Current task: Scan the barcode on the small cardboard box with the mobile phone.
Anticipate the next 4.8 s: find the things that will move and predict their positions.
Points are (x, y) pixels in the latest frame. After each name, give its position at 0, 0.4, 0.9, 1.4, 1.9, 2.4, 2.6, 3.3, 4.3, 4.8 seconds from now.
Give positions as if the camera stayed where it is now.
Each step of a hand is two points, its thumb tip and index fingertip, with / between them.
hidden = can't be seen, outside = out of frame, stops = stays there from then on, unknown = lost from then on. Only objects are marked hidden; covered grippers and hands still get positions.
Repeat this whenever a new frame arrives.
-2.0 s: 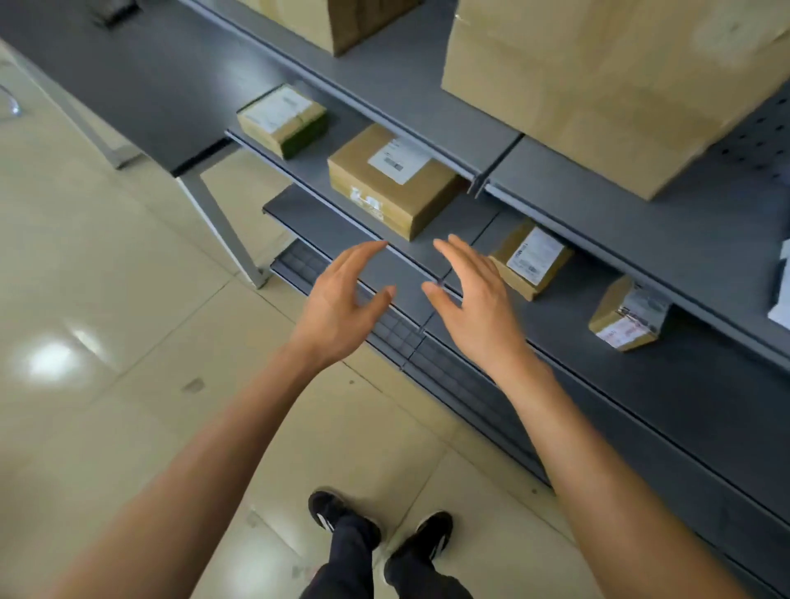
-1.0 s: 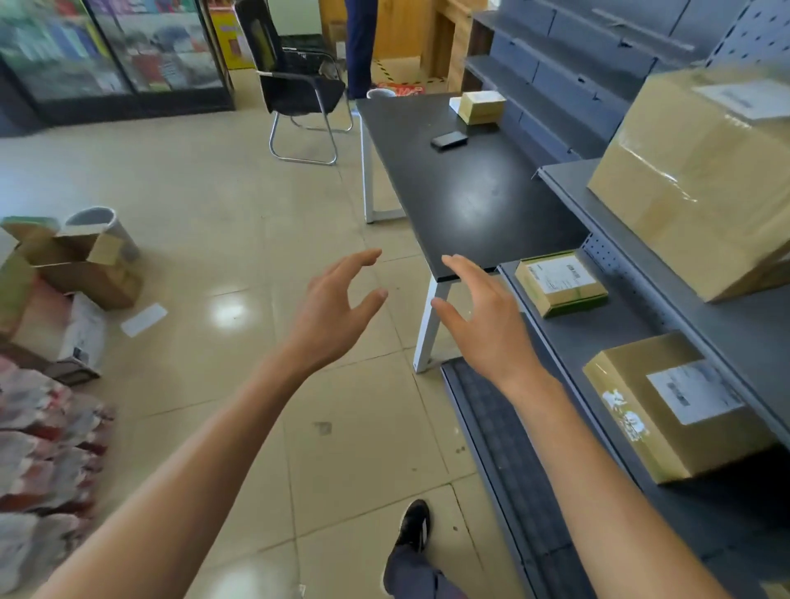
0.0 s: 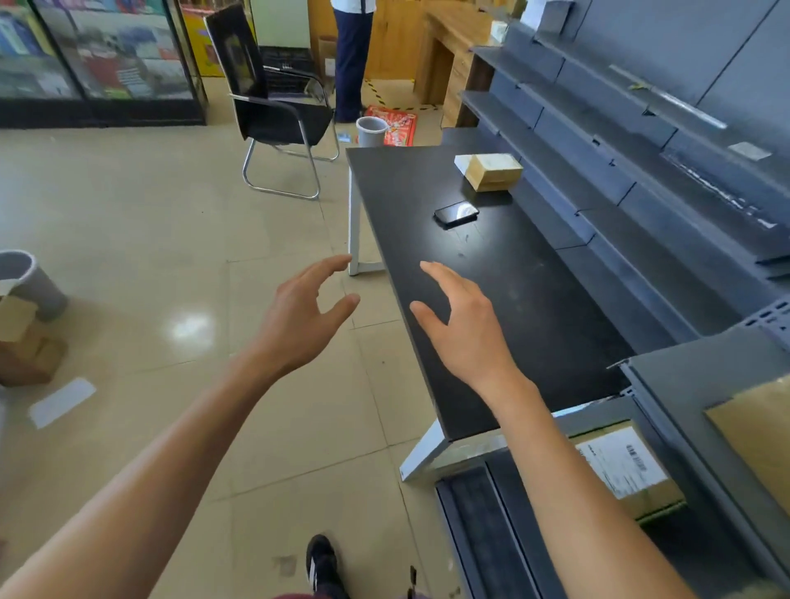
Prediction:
black mobile phone: (456, 215) (456, 215) (456, 215) (456, 215) (456, 215) (456, 215) (456, 215) (459, 213) (471, 154) (467, 152)
left hand: (352, 293)/(349, 256) (379, 223)/(381, 195) (392, 168)/(393, 148) (381, 140)/(383, 124) (427, 131)/(436, 119) (455, 156)/(466, 151) (461, 159)/(471, 156) (466, 152)/(477, 151) (461, 164)/(475, 162) (462, 164)/(476, 162)
right hand: (416, 302)/(425, 261) (424, 235)/(435, 209) (428, 177)/(438, 158) (413, 147)/(423, 135) (442, 166)/(455, 162) (453, 206)/(474, 215) (452, 208)/(470, 220) (444, 205)/(470, 219) (461, 145)/(476, 157) (456, 142)/(467, 155)

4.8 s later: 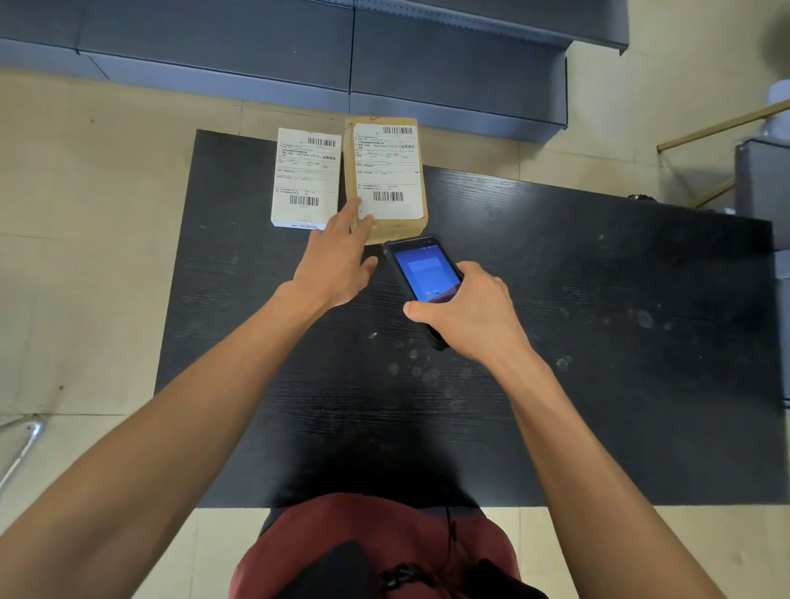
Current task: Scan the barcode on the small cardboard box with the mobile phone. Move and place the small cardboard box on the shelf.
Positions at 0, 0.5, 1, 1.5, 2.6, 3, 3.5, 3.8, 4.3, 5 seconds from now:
small brown cardboard box with shipping label: (386, 178) (386, 178) (386, 178) (386, 178) (426, 199) (557, 255) outside outside outside outside
black mobile phone: (427, 278) (431, 283) (427, 311) (411, 311) (407, 311) (407, 311) (407, 311) (407, 311) hidden hidden
left hand: (371, 260)/(367, 218) (374, 256)/(367, 217) (369, 255)/(367, 220) (365, 252)/(366, 218) (386, 241)/(394, 189) (511, 308)/(536, 254) (761, 521)/outside outside outside outside
right hand: (405, 303)/(443, 287) (412, 308)/(449, 290) (410, 336)/(458, 298) (398, 338)/(439, 303) (428, 260)/(459, 212) (541, 330)/(596, 285) (785, 555)/outside outside outside outside

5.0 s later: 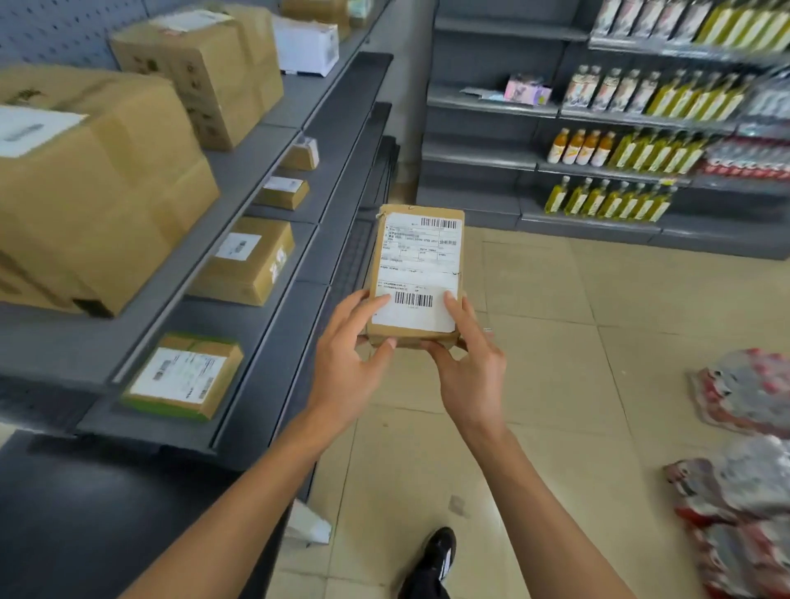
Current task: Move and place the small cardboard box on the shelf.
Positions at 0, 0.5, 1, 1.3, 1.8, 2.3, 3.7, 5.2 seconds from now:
small brown cardboard box with shipping label: (417, 274) (504, 200) (511, 140) (508, 113) (496, 86) (447, 86) (357, 116) (311, 133)
left hand: (389, 343)/(385, 297) (483, 251)/(484, 212) (496, 177)/(495, 144) (494, 145)/(494, 116) (491, 109)/(490, 85) (450, 104)/(445, 84) (378, 116)/(366, 109) (335, 134)/(321, 123)
right hand: (426, 347)/(448, 296) (508, 257)/(531, 214) (514, 183)/(533, 144) (510, 151)/(527, 115) (506, 112)/(516, 80) (465, 105)/(463, 76) (382, 110)/(368, 98) (335, 127)/(323, 118)

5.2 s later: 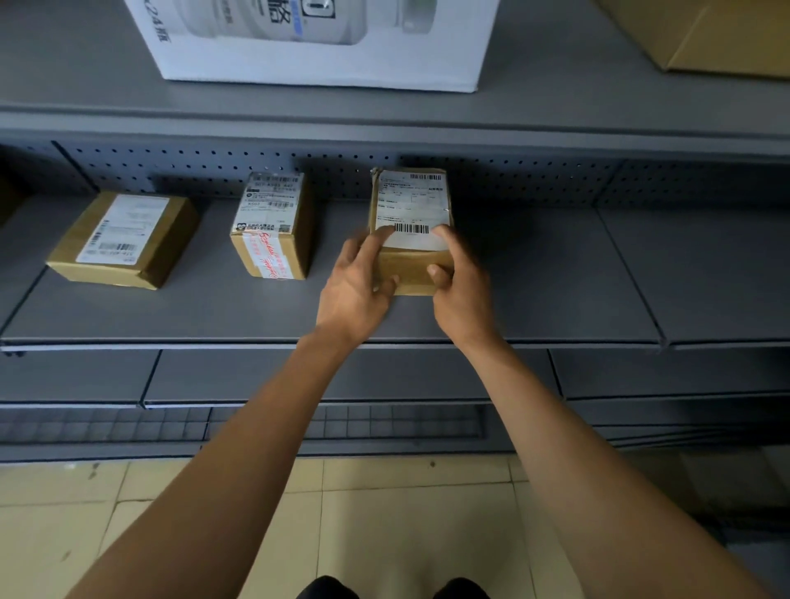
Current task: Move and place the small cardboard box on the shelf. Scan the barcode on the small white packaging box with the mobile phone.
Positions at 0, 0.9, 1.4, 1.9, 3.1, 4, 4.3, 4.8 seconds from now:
left hand: (392, 279)/(389, 229) outside unknown
right hand: (436, 270)/(434, 229) (76, 400)/(50, 299) unknown

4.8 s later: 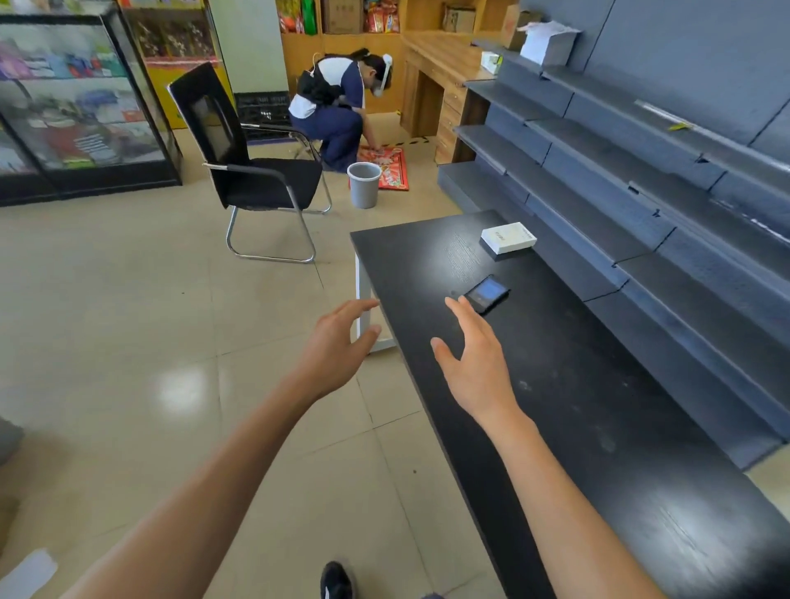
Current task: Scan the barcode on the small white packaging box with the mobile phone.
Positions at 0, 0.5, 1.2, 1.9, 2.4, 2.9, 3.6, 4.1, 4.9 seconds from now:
black mobile phone: (484, 295) (484, 295) (484, 295) (485, 292) (488, 296) (492, 268) (493, 242) (494, 244) (485, 284)
left hand: (374, 325)/(377, 302) (399, 257)/(402, 243) (478, 246)/(485, 239) (479, 247)/(487, 248) (479, 239)/(487, 237) (479, 232)/(487, 226) (477, 240)/(486, 234) (477, 240)/(486, 234) (485, 244)/(494, 244)
right hand: (435, 338)/(448, 296) (445, 277)/(460, 250) (500, 291)/(519, 282) (475, 287)/(504, 296) (467, 289)/(506, 298) (476, 257)/(507, 272) (483, 232)/(507, 247) (482, 234)/(509, 250) (467, 280)/(499, 289)

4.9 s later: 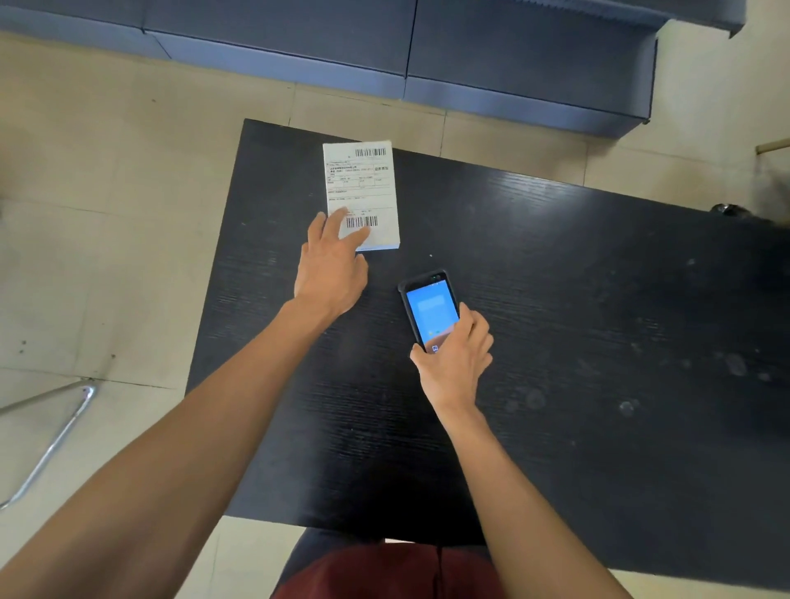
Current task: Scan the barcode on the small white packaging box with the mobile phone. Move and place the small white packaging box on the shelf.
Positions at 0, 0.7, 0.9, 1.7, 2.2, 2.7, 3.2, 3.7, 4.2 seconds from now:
black mobile phone: (432, 314) (435, 345) (435, 345) (435, 345) (435, 345) (435, 345) hidden hidden hidden
small flat white packaging box: (362, 195) (370, 200) (383, 208) (648, 262) outside outside outside outside outside
left hand: (355, 255)/(360, 228) (357, 250)/(349, 215) (357, 259)/(355, 219) (559, 352)/(597, 295) outside outside outside outside outside
right hand: (413, 348)/(463, 309) (395, 265)/(404, 224) (407, 266)/(406, 241) (638, 393)/(685, 360) outside outside outside outside outside

